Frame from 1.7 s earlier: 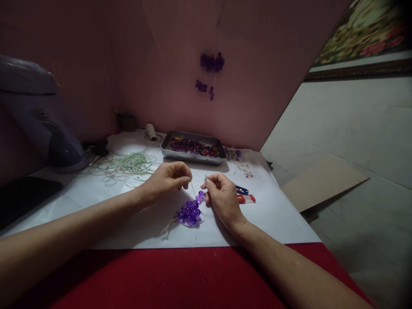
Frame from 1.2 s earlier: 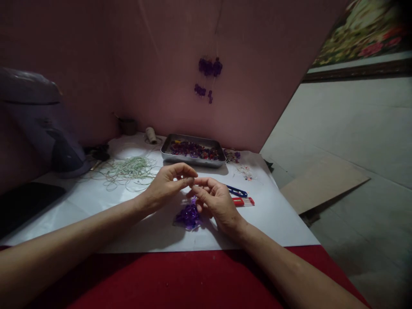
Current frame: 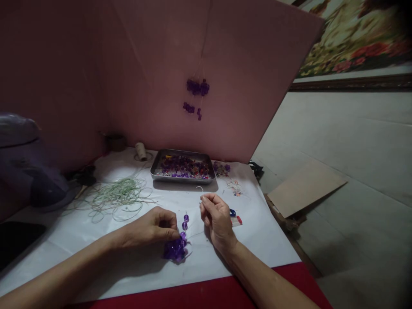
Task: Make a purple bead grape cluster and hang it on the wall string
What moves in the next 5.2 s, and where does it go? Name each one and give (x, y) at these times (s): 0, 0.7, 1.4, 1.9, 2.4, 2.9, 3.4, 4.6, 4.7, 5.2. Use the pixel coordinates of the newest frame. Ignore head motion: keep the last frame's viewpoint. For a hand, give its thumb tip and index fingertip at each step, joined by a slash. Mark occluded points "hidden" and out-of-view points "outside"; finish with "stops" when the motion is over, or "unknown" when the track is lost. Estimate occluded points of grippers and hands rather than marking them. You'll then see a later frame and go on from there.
purple bead cluster on thread: (176, 248) (177, 247) (176, 247) (178, 239) (179, 237) (179, 238) (177, 246) stops
purple bead: hidden hidden hidden hidden hidden hidden (181, 180) hidden hidden (188, 205)
left hand: (182, 236)/(173, 238) (181, 224)/(172, 231) (185, 166)/(182, 170) (206, 165)/(204, 163) (207, 166)/(206, 163) (210, 159)/(208, 156) (183, 175)/(184, 174) (194, 201)/(184, 209) (192, 199)/(184, 208) (189, 201)/(191, 203)
right hand: (203, 196)/(204, 200) (210, 189)/(210, 193) (195, 202)/(194, 210) (195, 202)/(193, 209) (195, 202)/(194, 207) (196, 202)/(194, 208) (199, 199)/(197, 206) (196, 207)/(194, 214) stops

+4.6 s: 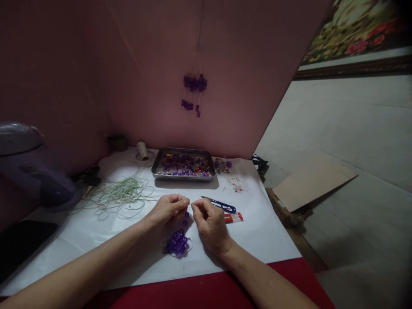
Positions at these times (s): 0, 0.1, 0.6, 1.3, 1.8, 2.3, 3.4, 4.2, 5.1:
left hand: (193, 199)/(184, 208) (191, 198)/(183, 206) (188, 199)/(191, 201) (190, 199)/(189, 206) (192, 199)/(190, 205) (191, 200)/(189, 206) (191, 200)/(190, 207) (191, 201)/(189, 210) (189, 202)/(191, 205)

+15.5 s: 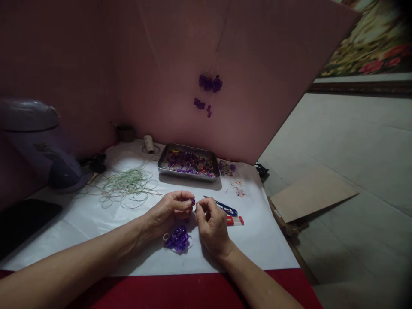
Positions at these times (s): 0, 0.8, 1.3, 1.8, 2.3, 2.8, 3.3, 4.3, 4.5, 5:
purple bead: (193, 203) (189, 213) (194, 219) (191, 221) hidden hidden hidden hidden hidden hidden
left hand: (195, 205)/(193, 200) (202, 193)/(195, 198) (196, 189)/(191, 191) (196, 190)/(192, 195) (194, 197)/(195, 195) (194, 199)/(195, 196) (195, 199)/(192, 196) (196, 202)/(195, 199) stops
right hand: (199, 206)/(198, 209) (196, 207)/(196, 200) (202, 200)/(200, 201) (203, 200)/(201, 203) (200, 205)/(200, 213) (198, 209)/(199, 216) (197, 210)/(197, 217) (197, 208)/(198, 216) stops

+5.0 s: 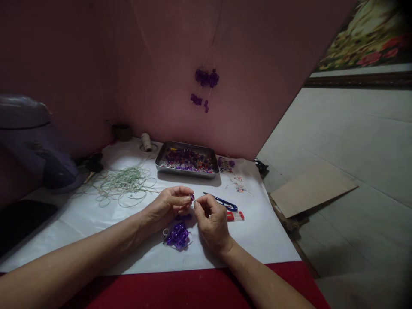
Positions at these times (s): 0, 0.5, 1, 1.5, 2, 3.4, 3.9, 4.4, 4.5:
purple bead: (192, 198) (193, 199) (189, 213) (194, 216) (193, 217) hidden hidden hidden hidden
left hand: (195, 199)/(192, 194) (196, 199)/(191, 199) (197, 189)/(192, 192) (190, 207)/(193, 206) (181, 211)/(191, 208) (193, 209)/(188, 211) (191, 207)/(188, 209) stops
right hand: (197, 204)/(197, 210) (196, 205)/(195, 201) (190, 202)/(190, 202) (203, 194)/(202, 198) (206, 193)/(205, 196) (194, 203)/(192, 208) (202, 199)/(201, 205) (199, 201)/(198, 207) (197, 203)/(196, 209)

